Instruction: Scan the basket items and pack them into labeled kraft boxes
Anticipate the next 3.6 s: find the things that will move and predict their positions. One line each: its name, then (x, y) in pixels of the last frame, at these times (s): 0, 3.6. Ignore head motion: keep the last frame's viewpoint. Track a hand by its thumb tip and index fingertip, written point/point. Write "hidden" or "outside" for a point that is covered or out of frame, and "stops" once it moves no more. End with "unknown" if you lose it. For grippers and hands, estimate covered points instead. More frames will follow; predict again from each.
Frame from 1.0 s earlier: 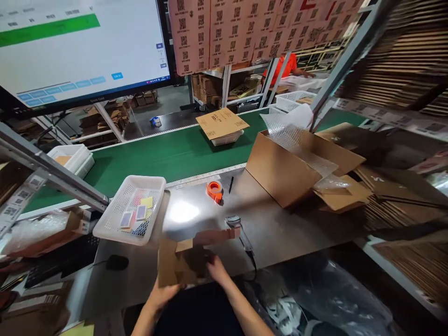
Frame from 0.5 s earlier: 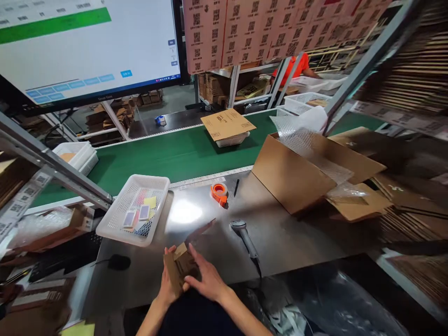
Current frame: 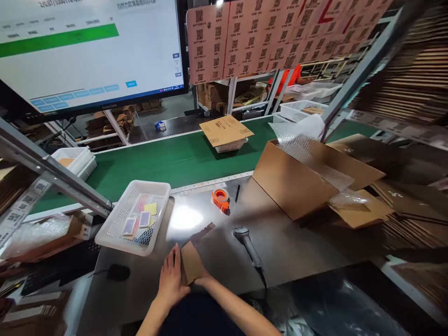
small kraft cardboard box: (190, 261) (195, 247)
left hand: (181, 286)/(177, 247) (133, 226)/(124, 223)

